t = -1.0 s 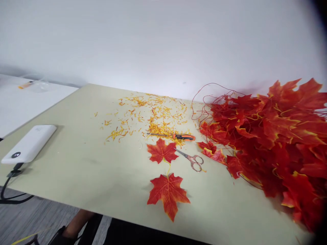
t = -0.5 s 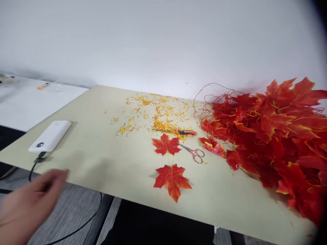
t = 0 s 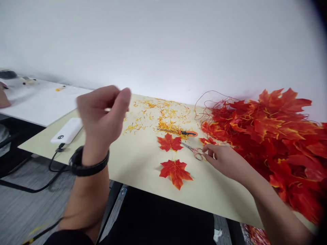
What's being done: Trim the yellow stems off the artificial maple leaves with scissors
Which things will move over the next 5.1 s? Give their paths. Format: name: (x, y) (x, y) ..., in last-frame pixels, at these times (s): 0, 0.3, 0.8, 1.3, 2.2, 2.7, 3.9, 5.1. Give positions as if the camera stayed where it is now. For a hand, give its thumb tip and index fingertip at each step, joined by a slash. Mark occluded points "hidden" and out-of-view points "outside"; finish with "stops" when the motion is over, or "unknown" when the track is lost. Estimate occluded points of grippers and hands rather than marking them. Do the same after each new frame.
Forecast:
small rose-gold scissors: (194, 150) (192, 150) (192, 152) (199, 143) (198, 136) (194, 136) (189, 140) (186, 142)
red maple leaf pair on yellow stem: (174, 160) (174, 160) (173, 163) (173, 159) (182, 160) (185, 165) (176, 164) (177, 163)
left hand: (133, 85)/(131, 109) (169, 133)/(165, 136) (168, 142)/(162, 140) (169, 137)/(164, 139) (175, 138)/(170, 139) (176, 142)/(172, 140) (177, 134)/(169, 140) (174, 133)/(170, 138)
right hand: (204, 154)/(203, 157) (198, 153)/(200, 154) (200, 155)/(201, 155) (202, 148)/(208, 151) (193, 140)/(195, 148) (189, 141)/(193, 150) (186, 146)/(196, 154) (183, 149)/(194, 155)

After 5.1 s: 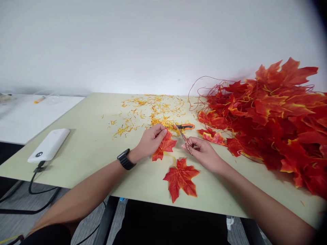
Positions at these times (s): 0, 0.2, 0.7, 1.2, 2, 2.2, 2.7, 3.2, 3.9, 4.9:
small rose-gold scissors: (183, 137) (182, 139) (180, 143) (180, 143) (180, 143) (180, 143) (179, 143) (187, 135) (186, 136) (196, 129)
red maple leaf pair on yellow stem: (174, 164) (174, 165) (175, 166) (176, 168) (177, 168) (177, 169) (177, 168) (178, 167) (182, 171) (189, 153)
left hand: (167, 130)/(164, 135) (167, 130)/(164, 137) (170, 132)/(165, 139) (170, 133)/(166, 140) (172, 133)/(167, 141) (172, 134)/(168, 141) (172, 134)/(168, 141) (172, 134)/(169, 141) (171, 140)/(176, 145) (166, 129)/(167, 124)
right hand: (180, 146)/(193, 151) (180, 147)/(193, 152) (178, 152)/(193, 155) (179, 152)/(192, 155) (180, 150)/(190, 155) (180, 150)/(189, 156) (180, 150)/(190, 156) (182, 142)/(193, 150) (181, 146)/(192, 148) (186, 142)/(198, 141)

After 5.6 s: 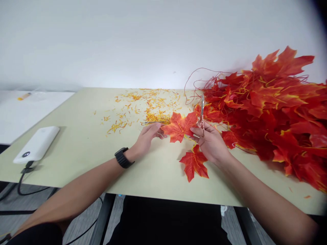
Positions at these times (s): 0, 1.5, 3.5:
small rose-gold scissors: (202, 117) (214, 112) hidden
red maple leaf pair on yellow stem: (186, 143) (191, 135) hidden
left hand: (162, 123)/(166, 128) (167, 133)/(167, 133) (171, 135)/(171, 134)
right hand: (190, 129)/(200, 130) (198, 124)/(208, 126) unknown

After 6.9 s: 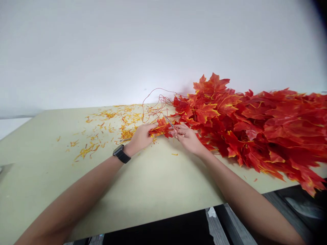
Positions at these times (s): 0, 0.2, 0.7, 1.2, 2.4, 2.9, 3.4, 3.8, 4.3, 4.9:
small rose-gold scissors: (174, 129) (175, 128) (177, 126) (184, 118) (178, 129) (175, 131) (180, 128) (174, 129) (169, 135) (167, 135)
red maple leaf pair with yellow edges: (161, 128) (160, 126) (155, 124) (158, 125) (169, 137) (167, 136) (163, 131) (163, 132) (166, 132) (165, 131)
left hand: (152, 134)/(159, 131) (154, 130)/(155, 128) (154, 124)/(152, 126) (157, 124)/(157, 127) (166, 127)/(166, 137) (171, 135)/(172, 136) (168, 136)/(168, 134) (167, 135)/(168, 136) (165, 137)/(166, 141) (164, 136)/(165, 140)
right hand: (171, 133)/(171, 139) (171, 132)/(172, 138) (171, 131)/(173, 138) (176, 125)/(175, 134) (170, 131)/(169, 133) (170, 134)/(169, 135) (169, 131)/(168, 131) (169, 134)/(170, 136) (172, 138)/(170, 141) (171, 137)/(171, 140)

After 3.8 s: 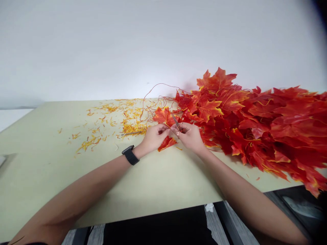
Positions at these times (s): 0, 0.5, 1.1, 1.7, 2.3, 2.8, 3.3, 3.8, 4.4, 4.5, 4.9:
small rose-gold scissors: (177, 125) (171, 131) (169, 130) (182, 124) (169, 123) (165, 126) (164, 127) (171, 119) (185, 108) (185, 108) (194, 115)
red maple leaf pair with yellow edges: (165, 127) (169, 127) (168, 127) (170, 128) (170, 131) (169, 132) (168, 134) (166, 134) (167, 145) (161, 145) (132, 149)
left hand: (170, 130)/(171, 132) (167, 133)/(168, 136) (166, 132)/(167, 136) (169, 130)/(169, 130) (171, 131)/(170, 127) (170, 131)/(171, 130) (168, 133)/(167, 140) (165, 133)/(166, 132) (174, 140)/(158, 152) (169, 141)/(159, 155) (140, 141)/(130, 157)
right hand: (172, 129)/(173, 132) (174, 134)/(173, 137) (173, 133)/(173, 136) (172, 127)/(171, 128) (173, 131)/(173, 134) (171, 132)/(171, 136) (171, 133)/(171, 137) (175, 127)/(180, 131) (182, 115)/(184, 122) (182, 115)/(182, 122) (180, 118)/(177, 128)

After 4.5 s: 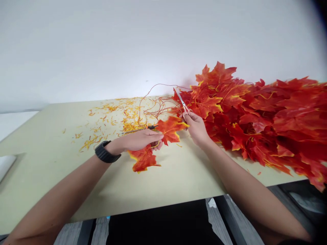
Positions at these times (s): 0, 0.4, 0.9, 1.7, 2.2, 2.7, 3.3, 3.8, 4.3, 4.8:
small rose-gold scissors: (183, 104) (192, 111) (170, 118) (164, 126) (167, 124) (165, 126) (159, 129) (154, 135) (164, 125) (153, 136)
red maple leaf pair with yellow edges: (159, 142) (131, 147) (133, 149) (140, 153) (132, 147) (113, 131) (142, 154) (138, 160) (131, 160) (131, 162)
left hand: (166, 138)/(157, 151) (138, 138)/(129, 154) (137, 140)/(134, 146) (143, 144)/(142, 146) (133, 137)/(127, 142) (108, 140)/(113, 142) (149, 158)/(155, 154) (151, 148)/(148, 143) (145, 141)/(144, 141) (141, 137)/(138, 141)
right hand: (180, 111)/(181, 119) (177, 115)/(176, 125) (160, 128)/(161, 135) (152, 139)/(158, 143) (155, 132)/(160, 142) (156, 132)/(161, 142) (150, 141)/(164, 145) (147, 147)/(159, 149) (153, 133)/(159, 140) (147, 144)/(164, 147)

